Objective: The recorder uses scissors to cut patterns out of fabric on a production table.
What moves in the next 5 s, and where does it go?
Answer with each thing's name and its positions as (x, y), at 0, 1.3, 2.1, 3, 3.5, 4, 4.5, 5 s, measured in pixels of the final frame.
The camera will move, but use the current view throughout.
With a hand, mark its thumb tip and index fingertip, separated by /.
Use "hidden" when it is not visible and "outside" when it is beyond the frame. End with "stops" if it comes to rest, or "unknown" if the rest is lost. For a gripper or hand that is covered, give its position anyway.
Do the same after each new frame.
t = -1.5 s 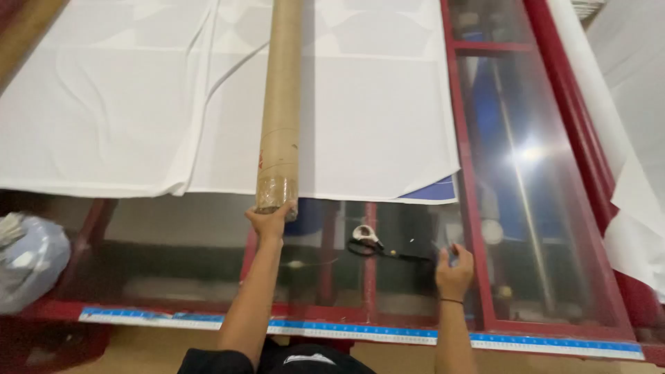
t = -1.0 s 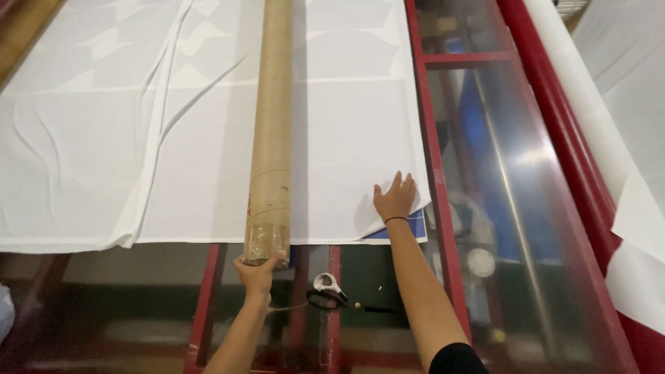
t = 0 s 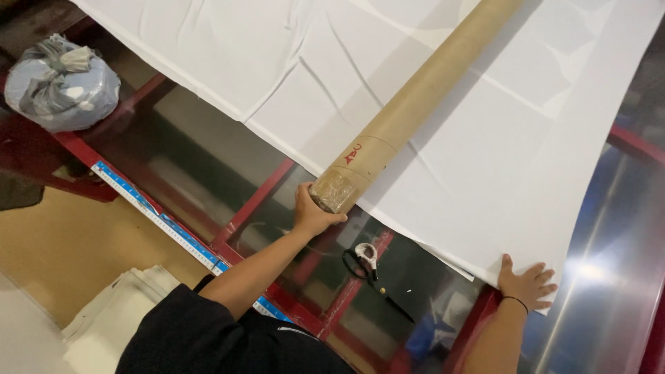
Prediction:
long brown cardboard tube: (424, 93) (393, 83) (453, 186) stops
black and white scissors: (375, 280) (375, 280) (375, 280) (375, 280) (375, 280) (375, 280) (375, 280) (368, 299)
knotted gray plastic bag weight: (62, 86) (62, 86) (49, 87) (172, 199) (475, 236) (491, 112) (479, 115) (479, 115)
flat white fabric sheet: (364, 93) (344, 74) stops
left hand: (343, 216)/(311, 184) (334, 213)/(305, 180) (11, 236)/outside (156, 222)/(151, 217) (374, 319)/(378, 280) (369, 296)/(370, 287) (378, 318)/(377, 281) (375, 326)/(374, 298)
right hand: (506, 256)/(546, 265) (464, 291)/(488, 276) (42, 104)/(57, 75) (197, 188)/(200, 188) (519, 228)/(515, 238) (503, 92)/(500, 98) (477, 132)/(500, 118) outside/(484, 373)

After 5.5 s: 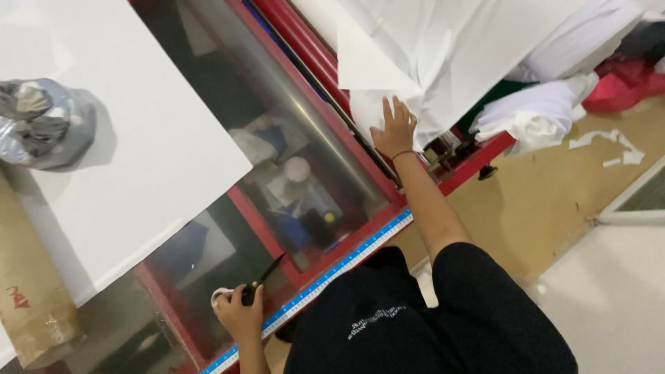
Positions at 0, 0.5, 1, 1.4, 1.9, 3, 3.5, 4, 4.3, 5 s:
black and white scissors: (249, 289) (290, 255) (323, 256) (329, 252) stops
paper sheet printed with blue patterns: hidden hidden hidden (396, 80) (341, 51) (292, 87) (206, 144) (96, 208) (86, 216) (90, 196)
roll of white transfer paper: (343, 36) (343, 36) (365, 76) (371, 76) stops
wrinkled white fabric on a bolt: (478, 52) (481, 39) (463, 51) stops
left hand: (259, 287)/(243, 286) (303, 252)/(288, 247) (337, 249)/(322, 240) (337, 252)/(322, 234) (329, 179)/(318, 172) (284, 164)/(285, 172) (104, 264)/(108, 264) unknown
right hand: (372, 131)/(385, 98) (408, 68)/(412, 67) (413, 89)/(410, 102) (414, 89)/(413, 89) (366, 112)/(367, 114) (338, 206)/(334, 193) (372, 154)/(355, 161) (203, 243)/(197, 246) (74, 340)/(81, 349) (301, 253)/(315, 260)

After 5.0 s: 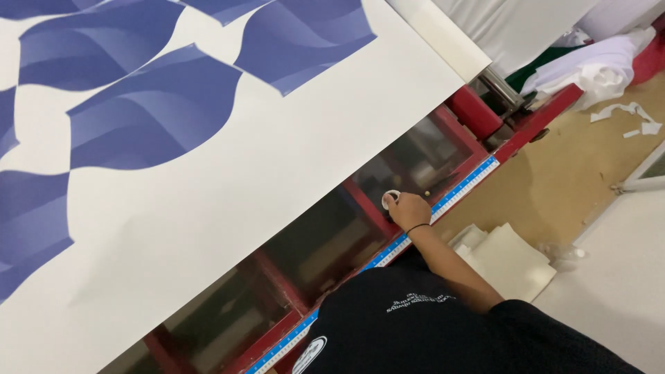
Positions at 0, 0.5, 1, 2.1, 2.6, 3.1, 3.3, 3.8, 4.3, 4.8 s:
black and white scissors: (414, 199) (421, 180) (430, 181) (436, 140) (427, 133) (396, 96) (400, 103) (390, 96) (369, 76) (350, 55)
paper sheet printed with blue patterns: (182, 147) (178, 139) (221, 111) (317, 134) (325, 141) (312, 128) (314, 126) (233, 98) stops
right hand: (388, 196)/(399, 204) (403, 187)/(413, 185) (427, 183)/(436, 180) (452, 146)/(446, 155) (439, 138)/(437, 147) (406, 101)/(403, 112) (412, 108)/(407, 118) (397, 106)/(400, 114) (378, 84)/(380, 91) (354, 60)/(359, 72)

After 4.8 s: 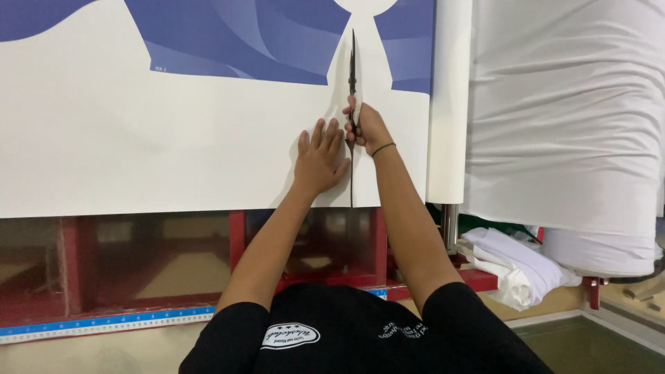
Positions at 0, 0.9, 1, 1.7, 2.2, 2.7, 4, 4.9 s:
black and white scissors: (353, 86) (353, 19) (351, 13) outside outside (370, 253) (327, 264) (327, 264)
paper sheet printed with blue patterns: (197, 88) (197, 88) (197, 88) (197, 88) (197, 88) outside outside outside
left hand: (346, 160)/(339, 129) (352, 169)/(337, 129) (352, 168)/(337, 128) (352, 165)/(337, 129) (357, 161)/(339, 124) (325, 122)/(322, 121) outside outside
right hand: (350, 96)/(347, 112) (347, 26)/(346, 47) (349, 15)/(346, 39) outside outside (383, 280)/(376, 265) (332, 170)/(344, 159) (76, 281)/(40, 237)

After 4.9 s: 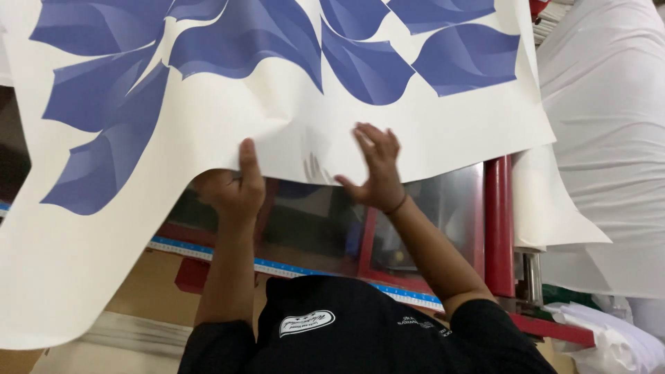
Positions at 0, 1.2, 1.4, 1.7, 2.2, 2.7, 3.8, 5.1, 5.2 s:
black and white scissors: (427, 273) (427, 273) (427, 273) (422, 271) (421, 274) (432, 277) (414, 280) (452, 238) (439, 225)
paper sheet printed with blue patterns: (255, 88) hidden hidden (231, 106) (251, 113) (293, 118) (308, 203) (297, 174) (297, 174)
right hand: (341, 172)/(361, 130) (442, 242)/(445, 227) (444, 264)/(442, 250) (447, 278)/(444, 263) (448, 288)/(443, 273) (443, 291)/(447, 282) (421, 288)/(412, 291) (466, 260)/(464, 254) (456, 243)/(455, 234)

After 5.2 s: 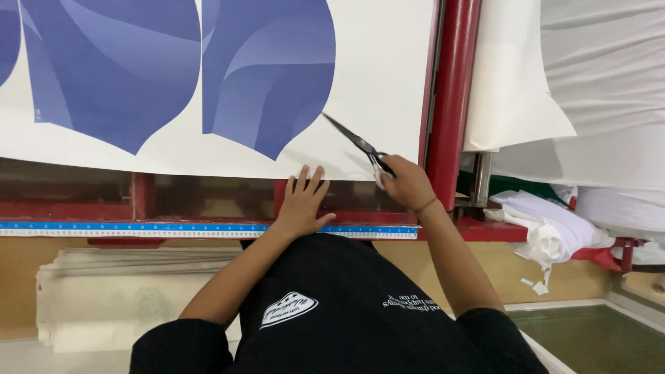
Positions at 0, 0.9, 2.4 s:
black and white scissors: (367, 150) (403, 163) (395, 171)
left hand: (331, 214)/(323, 180) (356, 197)/(358, 178) (363, 201)/(360, 190)
right hand: (381, 176)/(381, 164) (401, 193)/(402, 180) (402, 200)/(402, 188)

